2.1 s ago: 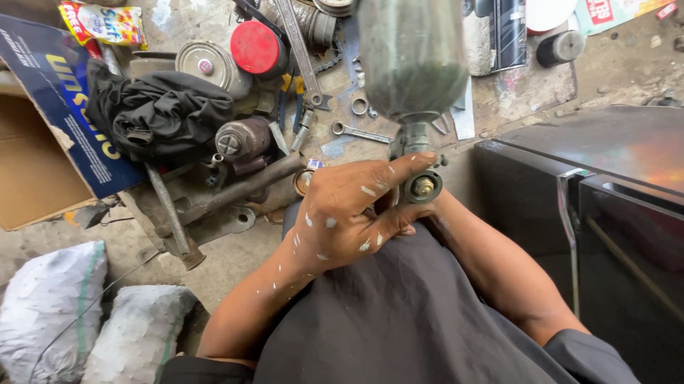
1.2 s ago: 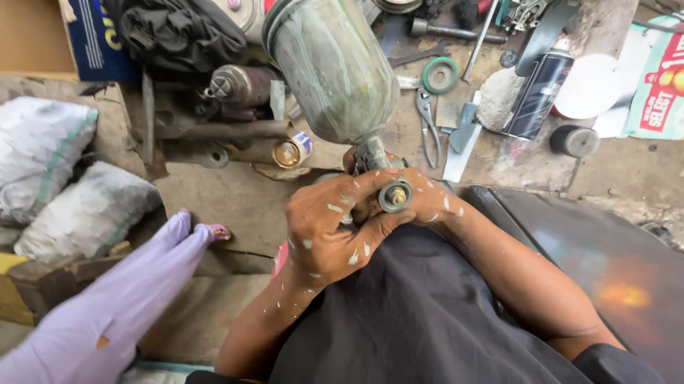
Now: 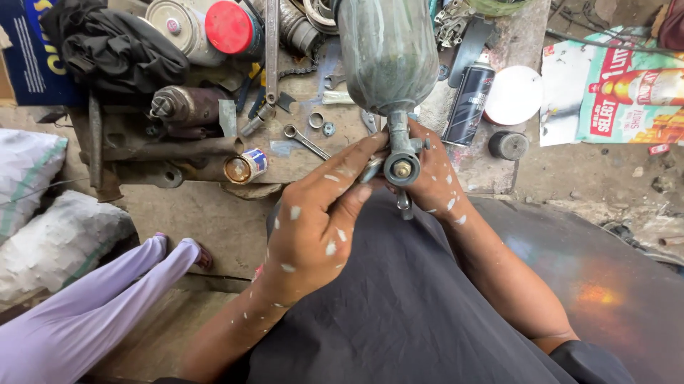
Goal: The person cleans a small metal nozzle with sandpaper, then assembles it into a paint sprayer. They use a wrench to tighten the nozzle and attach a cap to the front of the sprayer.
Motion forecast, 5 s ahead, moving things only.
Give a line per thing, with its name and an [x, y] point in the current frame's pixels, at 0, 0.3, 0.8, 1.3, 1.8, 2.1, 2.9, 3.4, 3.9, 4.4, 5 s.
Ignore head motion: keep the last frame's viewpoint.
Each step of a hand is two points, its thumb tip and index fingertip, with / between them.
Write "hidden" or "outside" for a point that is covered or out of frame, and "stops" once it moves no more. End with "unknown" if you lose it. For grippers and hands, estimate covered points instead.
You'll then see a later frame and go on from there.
metal paint spray gun with cup: [394, 101] [386, 99] [378, 105] [333, 111] [208, 126] [225, 125] [99, 158] [138, 187] [160, 191] [180, 158] [201, 135]
silver sprayer air cap: [371, 169] [377, 169] [382, 183] [329, 177] [204, 199] [223, 193] [76, 223] [126, 241] [148, 236] [190, 209] [226, 192]
small round gray metal nozzle disc: [328, 129] [328, 129] [328, 129] [328, 129] [328, 129] [328, 129] [328, 129] [328, 129] [342, 123] [362, 146] [343, 161]
left hand: [364, 190]/[376, 137] [381, 192]/[375, 151] [389, 196]/[381, 160] [348, 193]/[334, 157] [210, 245]/[192, 150] [223, 205]/[226, 153] [46, 255]/[67, 162] [113, 254]/[124, 194] [134, 244]/[150, 194] [177, 227]/[195, 156] [283, 210]/[217, 136]
right hand: [378, 175]/[382, 141] [367, 167]/[378, 137] [364, 163]/[367, 151] [332, 179]/[339, 126] [242, 202]/[249, 138] [252, 201]/[248, 147] [432, 162]/[444, 137] [347, 146]/[345, 129] [347, 128]/[348, 120] [376, 153]/[372, 143] [360, 167]/[359, 157]

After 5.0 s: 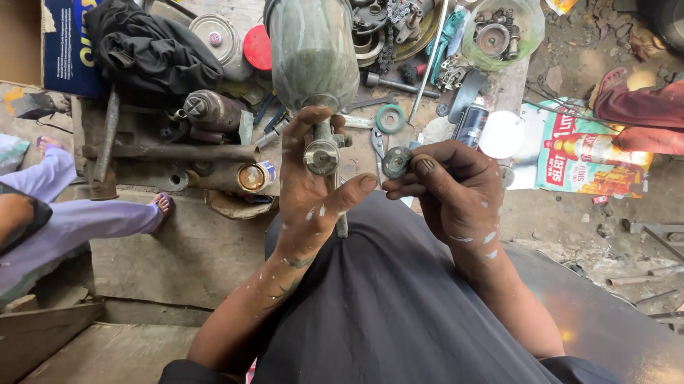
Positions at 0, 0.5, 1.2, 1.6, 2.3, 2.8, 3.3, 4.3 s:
metal paint spray gun with cup: [318, 101] [330, 93] [323, 94] [307, 97] [158, 199] [151, 230] [204, 215] [356, 146]
silver sprayer air cap: [321, 158] [328, 144] [321, 139] [305, 146] [147, 238] [144, 270] [207, 255] [330, 187]
small round gray metal nozzle disc: [397, 162] [385, 178] [382, 177] [374, 176] [366, 184] [371, 184] hidden hidden
left hand: [374, 181]/[325, 108] [379, 166]/[331, 98] [369, 157]/[320, 100] [325, 166]/[301, 105] [127, 239]/[145, 208] [122, 272]/[139, 243] [191, 258]/[204, 229] [339, 193]/[328, 180]
right hand: [423, 165]/[418, 158] [407, 174]/[402, 168] [405, 176]/[402, 171] [384, 173]/[386, 166] [368, 184]/[371, 182] [380, 188]/[373, 173] [361, 172]/[356, 159] [353, 191]/[380, 162]

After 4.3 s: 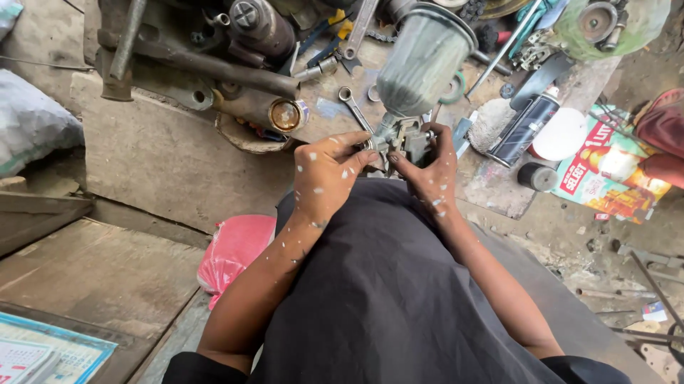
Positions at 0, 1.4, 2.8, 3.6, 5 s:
metal paint spray gun with cup: [406, 107] [422, 107] [437, 105] [431, 108] [412, 113]
silver sprayer air cap: [370, 148] [349, 166] [404, 173] [402, 175] [392, 182]
left hand: [378, 157]/[369, 139] [362, 178]/[368, 146] [427, 200]/[441, 150] [422, 201]/[438, 151] [425, 178]/[434, 158]
right hand: [387, 157]/[422, 131] [411, 157]/[418, 133] [429, 167]/[417, 156] [427, 170]/[412, 139] [417, 179]/[402, 140]

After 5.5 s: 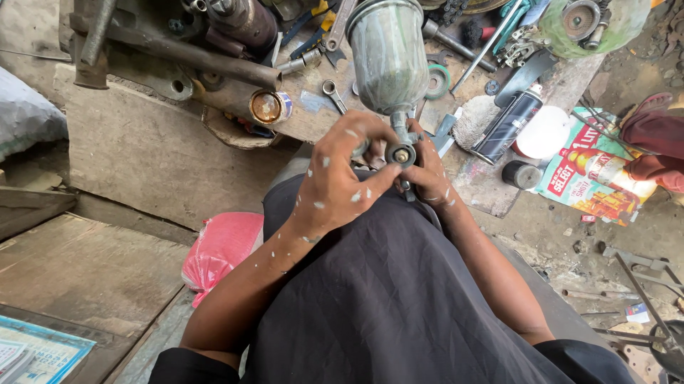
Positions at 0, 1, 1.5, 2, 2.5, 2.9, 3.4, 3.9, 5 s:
metal paint spray gun with cup: [397, 105] [407, 93] [415, 91] [415, 91] [409, 91] [403, 86] [399, 105] [405, 107] [379, 108]
silver sprayer air cap: [360, 147] [387, 148] [407, 157] [408, 161] [406, 162] [367, 136] [356, 146] [359, 143] [390, 173]
left hand: [394, 162]/[399, 138] [401, 157]/[382, 130] [419, 166]/[395, 144] [425, 164]/[404, 135] [427, 162]/[411, 135] [392, 143]/[364, 115] [372, 155]/[356, 134] [375, 154]/[359, 130] [404, 188]/[401, 144]
right hand: [396, 167]/[390, 134] [382, 161]/[411, 116] [377, 165]/[405, 111] [375, 165]/[405, 113] [368, 163]/[393, 113] [370, 147]/[396, 108] [373, 159]/[414, 131] [377, 157]/[421, 132] [372, 176]/[371, 125]

